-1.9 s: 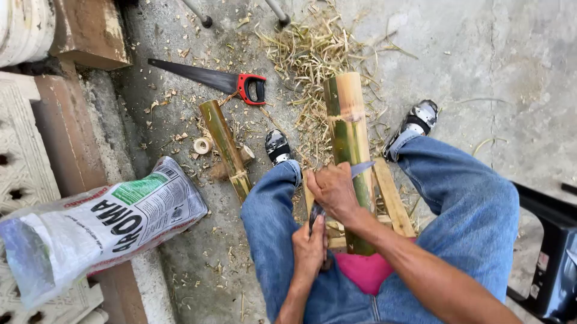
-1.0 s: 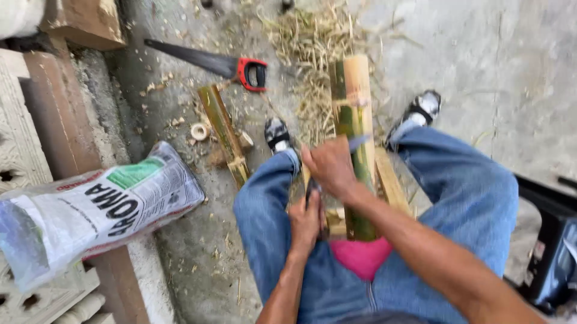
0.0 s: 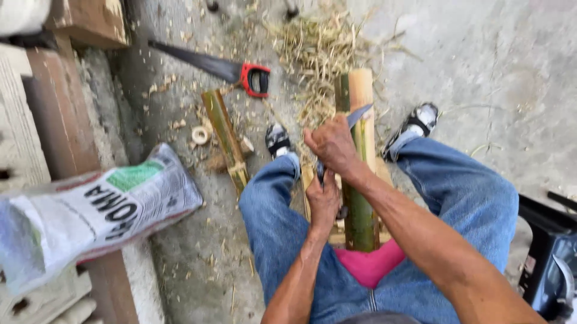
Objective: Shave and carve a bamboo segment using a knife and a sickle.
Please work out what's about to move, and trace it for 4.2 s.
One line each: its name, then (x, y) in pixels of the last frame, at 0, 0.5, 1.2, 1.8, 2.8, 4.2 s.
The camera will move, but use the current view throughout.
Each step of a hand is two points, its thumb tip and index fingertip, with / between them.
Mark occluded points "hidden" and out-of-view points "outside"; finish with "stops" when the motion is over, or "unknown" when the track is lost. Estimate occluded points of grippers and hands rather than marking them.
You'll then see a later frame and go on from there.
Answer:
curved sickle knife: (328, 142) (332, 129) (327, 147) (334, 159) (322, 177) (324, 149)
left hand: (330, 168)/(334, 178) (329, 156)/(330, 167) (323, 177)/(326, 191) (334, 185)/(335, 187) (319, 201)/(320, 208) (322, 178)/(325, 183)
right hand: (304, 136)/(320, 146) (306, 116)/(327, 133) (300, 137)/(317, 151) (315, 144)/(334, 162) (299, 160)/(314, 171) (301, 139)/(319, 150)

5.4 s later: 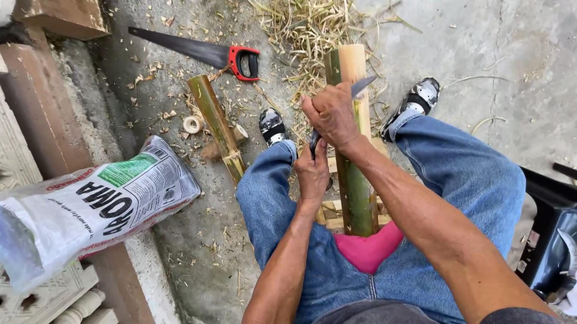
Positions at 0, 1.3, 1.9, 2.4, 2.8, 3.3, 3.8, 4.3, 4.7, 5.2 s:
curved sickle knife: (323, 115) (319, 119) (326, 112) (322, 157) (328, 107) (321, 150) (330, 116) (337, 112) (323, 143) (338, 121)
left hand: (323, 141)/(321, 145) (322, 145)/(320, 153) (327, 138)/(325, 147) (321, 184)/(322, 201) (328, 134)/(325, 139) (318, 179)/(321, 193) (327, 150)/(323, 155) (334, 139)/(328, 151) (319, 173)/(321, 184) (335, 151)/(331, 161)
right hand: (303, 99)/(322, 115) (298, 105)/(317, 120) (306, 96)/(323, 113) (305, 149)/(321, 163) (308, 92)/(325, 109) (300, 142)/(317, 154) (308, 103)/(325, 121) (317, 90)/(336, 110) (302, 136)/(324, 151) (319, 99)/(331, 115)

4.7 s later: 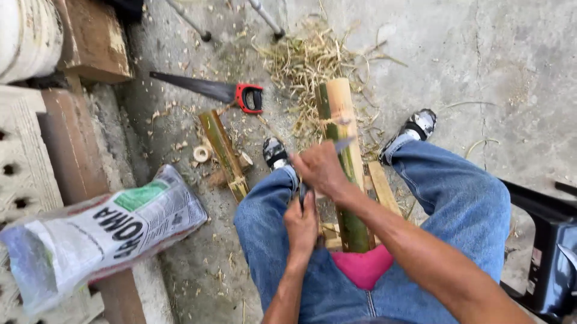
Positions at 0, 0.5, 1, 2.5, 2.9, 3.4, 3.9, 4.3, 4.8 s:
curved sickle knife: (312, 167) (323, 147) (317, 137) (331, 127) (331, 130) (330, 160) (328, 158) (331, 184) (320, 146)
left hand: (309, 195)/(313, 205) (323, 173)/(320, 184) (310, 149)/(304, 165) (329, 135)/(312, 142) (330, 139)/(313, 151) (329, 168)/(315, 179) (329, 168)/(313, 177) (327, 193)/(311, 201) (319, 156)/(306, 162)
right hand: (292, 161)/(312, 173) (305, 129)/(317, 142) (350, 104)/(354, 100) (358, 125)/(368, 126) (358, 128)/(372, 134) (359, 159)/(369, 165) (358, 156)/(369, 161) (359, 187)/(364, 186) (350, 145)/(362, 146)

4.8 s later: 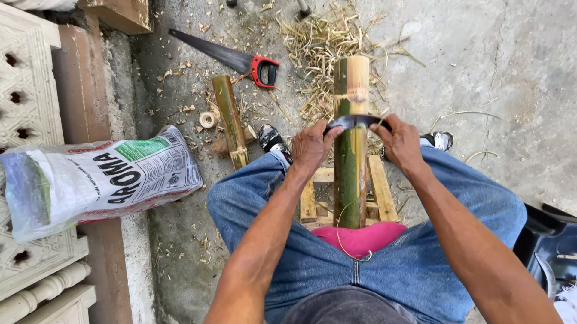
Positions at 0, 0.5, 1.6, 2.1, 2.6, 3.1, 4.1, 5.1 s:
curved sickle knife: (343, 121) (341, 143) (344, 95) (342, 183) (359, 94) (356, 158) (366, 151) (352, 207)
left hand: (341, 130)/(326, 135) (339, 150)/(323, 157) (342, 101)/(327, 108) (340, 187)/(322, 190) (359, 99)/(340, 101) (357, 165)/(339, 171) (367, 159)/(349, 164) (352, 212)/(335, 217)
right hand: (372, 126)/(383, 130) (373, 147)/(383, 153) (372, 101)/(384, 108) (376, 189)/(386, 193) (377, 100)/(386, 100) (381, 159)/(387, 160) (383, 155)/(387, 153) (380, 212)/(388, 212)

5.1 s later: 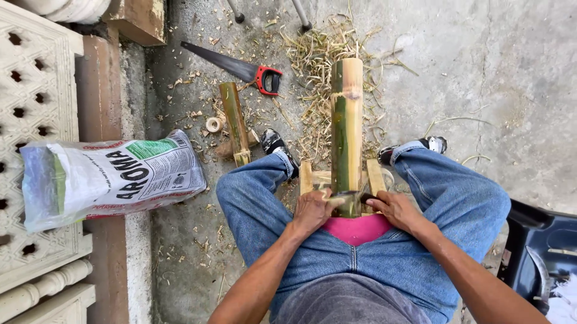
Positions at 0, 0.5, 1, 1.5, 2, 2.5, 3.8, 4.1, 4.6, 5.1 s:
curved sickle knife: (343, 197) (234, 145) (237, 142) (295, 131) (301, 111) (303, 107) (304, 111) (306, 109) (309, 106) (311, 107)
curly bamboo shaving strips: hidden (346, 173) (419, 175) hidden hidden hidden hidden hidden hidden hidden
left hand: (342, 199)/(326, 206) (238, 165)/(245, 177) (242, 162)/(249, 174) (290, 158)/(300, 170) (300, 126)/(300, 142) (302, 121)/(303, 135) (302, 127)/(303, 137) (302, 123)/(303, 139) (307, 121)/(307, 133) (308, 120)/(308, 134)
right hand: (370, 202)/(378, 203) (350, 180)/(356, 175) (413, 174)/(411, 172) (339, 152)/(339, 146) (285, 92)/(304, 103) (293, 86)/(307, 100) (293, 91)/(306, 107) (294, 87)/(310, 102) (298, 79)/(311, 96) (298, 87)/(315, 102)

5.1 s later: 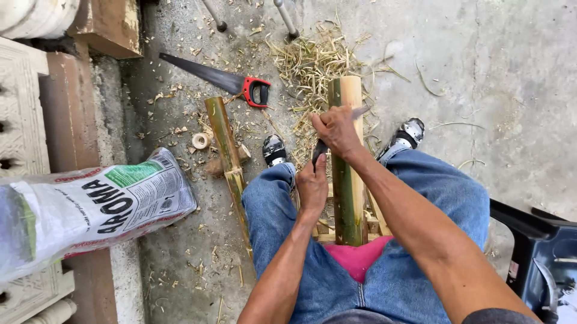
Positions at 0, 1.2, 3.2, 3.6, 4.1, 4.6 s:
curved sickle knife: (324, 140) (245, 158) (218, 148) (223, 148) (256, 117) (255, 144)
white cloth rag: outside outside hidden outside outside (315, 227)
left hand: (323, 156)/(321, 167) (277, 185)/(268, 191) (258, 171)/(243, 169) (262, 163)/(248, 167) (273, 150)/(268, 150) (301, 194)/(287, 195)
right hand: (308, 117)/(327, 133) (511, 275)/(521, 280) (520, 186)/(515, 174) (377, 258)/(374, 234) outside (320, 193)/(313, 193)

